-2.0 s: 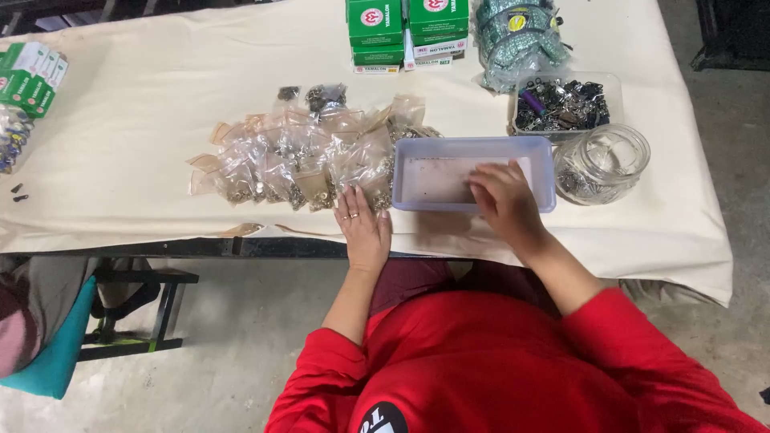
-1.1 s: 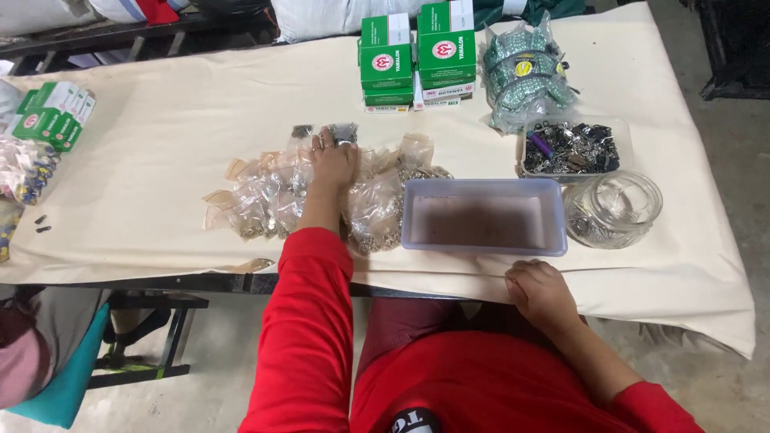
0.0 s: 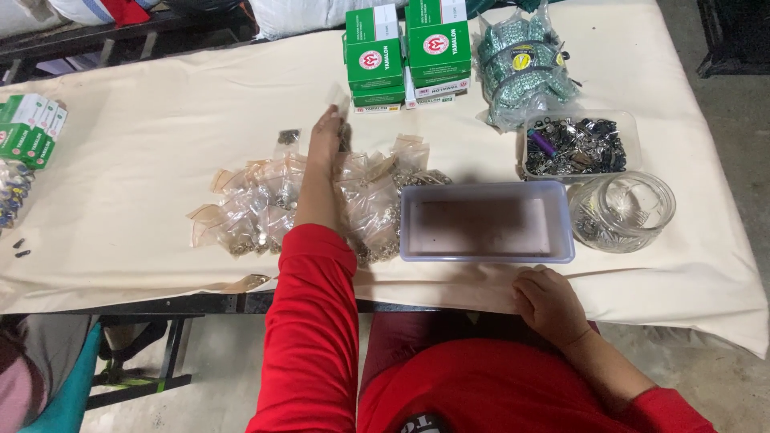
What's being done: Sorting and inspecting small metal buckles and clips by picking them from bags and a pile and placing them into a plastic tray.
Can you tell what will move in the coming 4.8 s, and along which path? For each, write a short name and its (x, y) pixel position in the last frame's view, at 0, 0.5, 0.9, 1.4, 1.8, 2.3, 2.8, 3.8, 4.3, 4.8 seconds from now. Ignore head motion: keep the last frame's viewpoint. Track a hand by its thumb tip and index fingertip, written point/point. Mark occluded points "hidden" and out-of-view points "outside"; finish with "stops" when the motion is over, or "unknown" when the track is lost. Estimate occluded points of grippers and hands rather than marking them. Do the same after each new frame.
small clear bag of brass clips: (344, 135) (386, 125) stops
small zip bag of metal clips: hidden (336, 133) (336, 133) (343, 137) (343, 124) (436, 182) (474, 241) (472, 231) (473, 231) (478, 233)
left hand: (338, 112)/(333, 104) (383, 122)/(380, 112) (340, 151)/(330, 139) (341, 149)/(339, 140) (331, 126)/(336, 117) (415, 173)/(414, 155) (458, 225)/(464, 213) (470, 234)/(466, 213) (465, 226)/(469, 206) (472, 234)/(470, 210)
right hand: (511, 289)/(513, 287) (511, 289)/(514, 289) (512, 288)/(514, 288) (513, 287)/(515, 286) (511, 287)/(513, 288) (510, 297)/(513, 287) (482, 236)/(472, 218) (484, 222)/(483, 222) (488, 225)/(486, 219) (493, 219)/(489, 214)

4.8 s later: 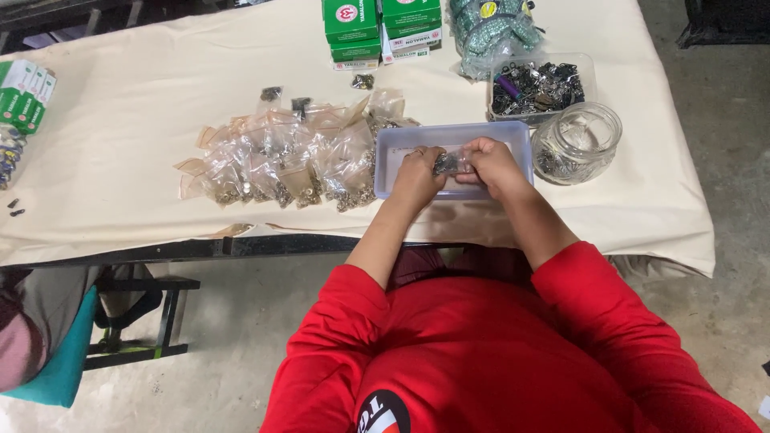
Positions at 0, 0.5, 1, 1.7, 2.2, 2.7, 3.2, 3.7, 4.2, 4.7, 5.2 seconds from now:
handful of small metal clips: hidden hidden hidden hidden hidden hidden (575, 36) (573, 52) (571, 67) (556, 85) (571, 64)
left hand: (445, 173)/(443, 150) (460, 181)/(451, 158) (449, 167)/(442, 152) (448, 171)/(441, 156) (443, 171)/(441, 167) stops
right hand: (462, 154)/(459, 150) (448, 148)/(437, 147) (481, 101)/(476, 99) (535, 96)/(527, 91) (561, 92)/(556, 93) (536, 100)/(542, 94) (577, 28)/(576, 19) (536, 87)/(534, 80) (557, 55)/(553, 51) (546, 83)/(545, 77) (569, 43)/(562, 47)

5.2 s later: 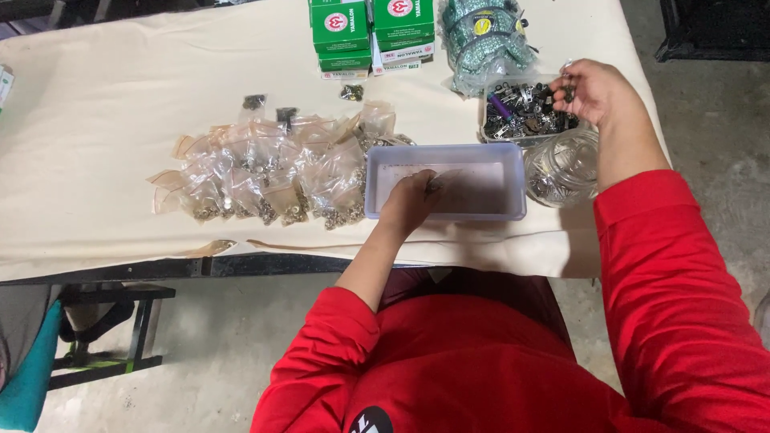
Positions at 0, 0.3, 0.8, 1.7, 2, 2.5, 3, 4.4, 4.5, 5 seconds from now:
handful of small metal clips: (568, 90) (585, 83) (565, 93) (525, 111) (478, 195) hidden hidden (482, 172) (480, 175) (480, 186)
left hand: (439, 190)/(432, 193) (439, 190)/(430, 194) (437, 193)/(432, 193) (440, 194)/(430, 190) (441, 198)/(430, 186) (442, 196)/(433, 186) (447, 197)/(440, 180) stops
right hand: (566, 69)/(560, 73) (576, 49)/(576, 61) (570, 115)/(567, 117) (538, 93)/(535, 99) (461, 170)/(459, 168) (447, 194)/(441, 185) (441, 184)/(441, 188) (474, 160)/(471, 147) (477, 170)/(469, 154) (461, 170)/(455, 162)

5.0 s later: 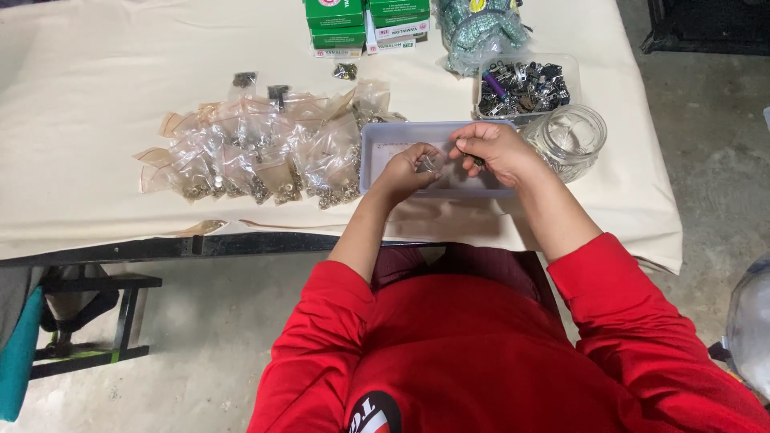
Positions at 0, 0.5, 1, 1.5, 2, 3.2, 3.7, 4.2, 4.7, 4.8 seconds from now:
handful of small metal clips: (476, 161) (462, 159) hidden hidden hidden (462, 143) (462, 144) (451, 144) (445, 148) (444, 149)
right hand: (457, 144)/(452, 137) (445, 137)/(444, 133) (440, 157)/(436, 152) (456, 144)/(445, 134) (448, 156)/(435, 155) (463, 138)/(456, 124) (464, 146)/(456, 123) (453, 148)/(449, 135) (448, 151)/(439, 136) (449, 153)/(438, 139)

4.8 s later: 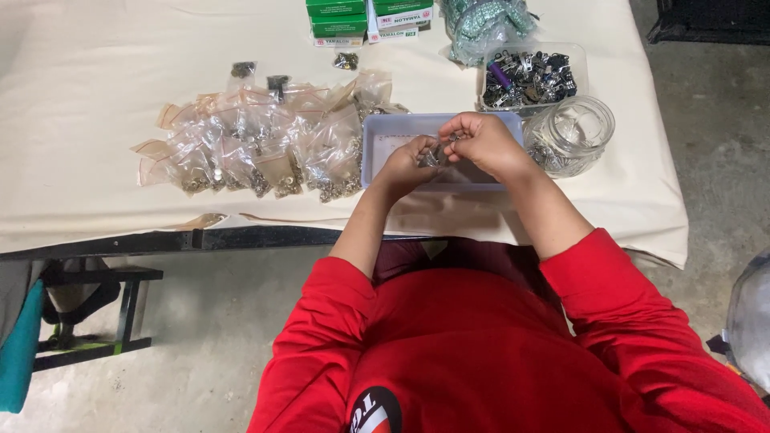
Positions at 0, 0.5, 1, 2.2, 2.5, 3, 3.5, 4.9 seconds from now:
small zip bag of metal clips: (431, 156) (432, 157) (431, 155) (427, 157) (442, 144) (437, 103) (423, 97) (430, 97)
left hand: (441, 173)/(441, 150) (440, 172)/(436, 147) (442, 171)/(438, 143) (298, 88)/(303, 72) (264, 104)/(266, 88) (347, 170)/(314, 137) (365, 199)/(336, 169) (290, 102)/(265, 87)
right hand: (453, 146)/(441, 132) (444, 146)/(429, 143) (437, 147)/(438, 142) (435, 151)/(434, 148) (450, 132)/(449, 136) (460, 87)/(454, 91) (436, 84)/(428, 82) (473, 155)/(473, 159)

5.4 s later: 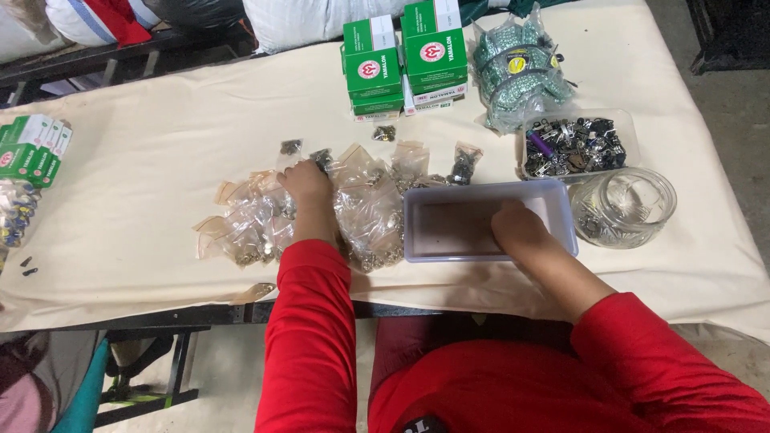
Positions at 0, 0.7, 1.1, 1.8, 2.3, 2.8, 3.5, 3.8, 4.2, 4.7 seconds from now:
small clear bag of dark clips: (321, 159) (322, 156) (312, 139) (440, 219) (462, 239) stops
left hand: (315, 179)/(314, 175) (325, 176)/(323, 177) (302, 141)/(303, 146) (427, 211)/(433, 218) (453, 224)/(456, 232) (461, 227)/(466, 234) (472, 233)/(465, 235) (468, 235)/(468, 239) (468, 236)/(466, 238) (463, 232)/(462, 233)
right hand: (510, 224)/(510, 222) (512, 218)/(505, 218) (510, 218)/(503, 222) (502, 234)/(498, 237) (473, 250)/(457, 230) (480, 223)/(480, 224) (473, 239)/(475, 236) (471, 240)/(469, 240) (473, 242)/(471, 240) (474, 232)/(476, 236)

